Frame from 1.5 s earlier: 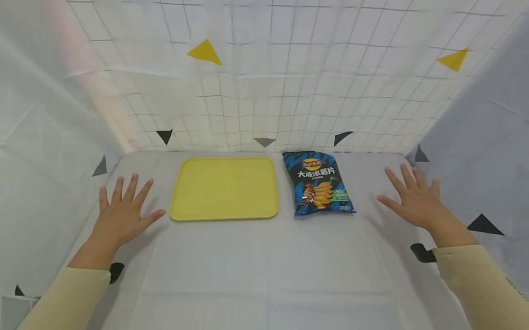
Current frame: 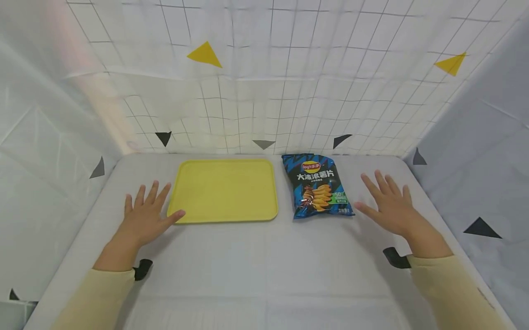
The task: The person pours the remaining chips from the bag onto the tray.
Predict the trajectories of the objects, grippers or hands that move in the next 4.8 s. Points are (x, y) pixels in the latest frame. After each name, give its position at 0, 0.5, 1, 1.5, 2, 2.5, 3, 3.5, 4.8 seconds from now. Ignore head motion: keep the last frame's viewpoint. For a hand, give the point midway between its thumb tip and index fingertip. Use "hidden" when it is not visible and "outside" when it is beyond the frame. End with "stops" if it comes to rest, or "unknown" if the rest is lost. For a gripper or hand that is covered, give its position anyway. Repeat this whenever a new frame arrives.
blue Lay's chip bag: (317, 186) (317, 186) (317, 186) (317, 186) (317, 186) (317, 186) (316, 185) (317, 186) (323, 176)
right hand: (364, 189) (351, 189) (334, 188) (315, 188) (304, 190) (294, 192) (290, 191) (293, 193) (311, 184)

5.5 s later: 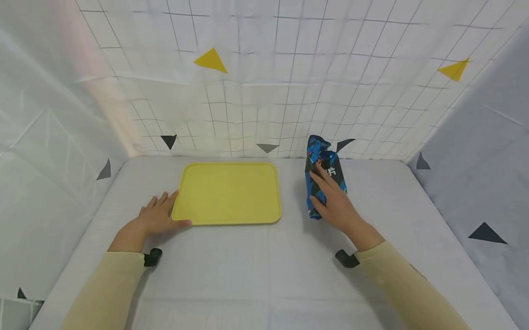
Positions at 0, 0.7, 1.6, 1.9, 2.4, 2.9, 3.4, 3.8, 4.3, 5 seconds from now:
blue Lay's chip bag: (325, 176) (314, 177) (335, 172) (339, 171) (339, 169) (342, 167) (341, 165) (340, 163) (334, 163) (335, 164)
right hand: (316, 184) (315, 186) (338, 183) (341, 182) (345, 181) (350, 186) stops

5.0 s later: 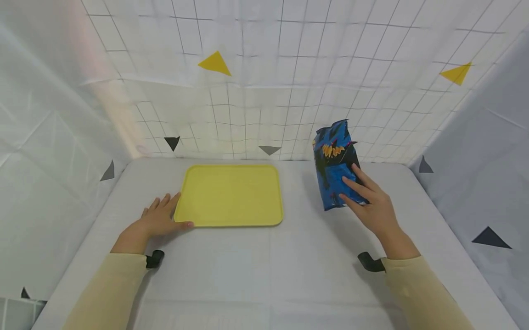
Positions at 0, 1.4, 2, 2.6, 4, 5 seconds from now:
blue Lay's chip bag: (337, 166) (320, 173) (311, 176) (298, 177) (270, 183) (264, 178)
right hand: (349, 189) (340, 197) (332, 196) (319, 193) (287, 188) (276, 179)

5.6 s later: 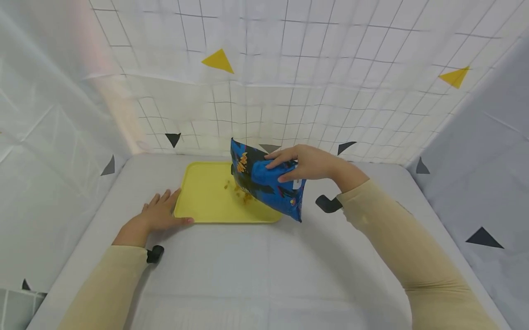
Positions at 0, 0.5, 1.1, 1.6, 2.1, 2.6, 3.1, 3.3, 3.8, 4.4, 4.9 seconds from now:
blue Lay's chip bag: (267, 179) (266, 181) (269, 178) (272, 176) (273, 177) (273, 175) (266, 175) (261, 176) (254, 177) stops
pile of broken potato chips: (241, 192) (239, 193) (241, 193) (241, 193) (241, 192) (242, 193) (242, 195) (239, 196) (235, 198) (232, 199) (230, 200)
right hand: (277, 175) (275, 176) (277, 173) (282, 172) (282, 172) (283, 170) (277, 168) (271, 169) (265, 172) stops

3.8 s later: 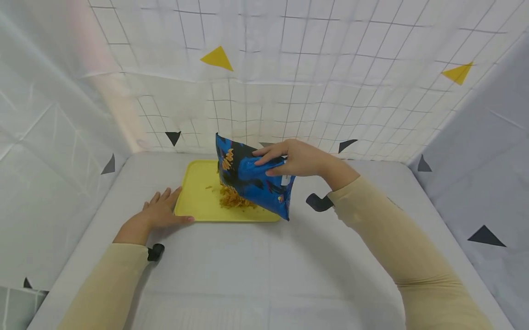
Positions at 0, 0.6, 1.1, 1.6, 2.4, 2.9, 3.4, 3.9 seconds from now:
blue Lay's chip bag: (254, 176) (253, 175) (252, 177) (249, 171) (257, 172) (263, 172) (264, 170) (271, 174)
right hand: (265, 171) (265, 171) (263, 169) (263, 166) (268, 166) (272, 164) (276, 165) (281, 163)

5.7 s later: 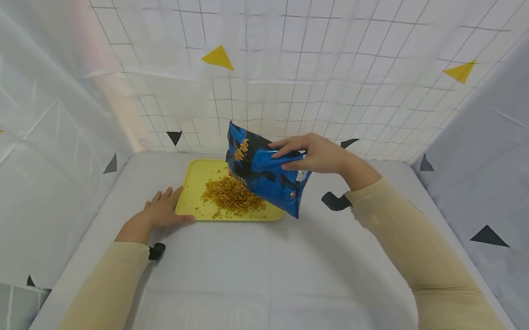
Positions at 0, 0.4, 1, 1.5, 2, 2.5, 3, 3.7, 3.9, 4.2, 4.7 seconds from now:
blue Lay's chip bag: (267, 169) (267, 167) (267, 159) (267, 157) (271, 156) (269, 159) (280, 160) (312, 160) (327, 158) (338, 158) (347, 164)
right hand: (282, 163) (287, 167) (288, 169) (290, 179) (293, 183) (294, 189) (302, 189) (332, 186) (345, 186) (355, 185) (358, 190)

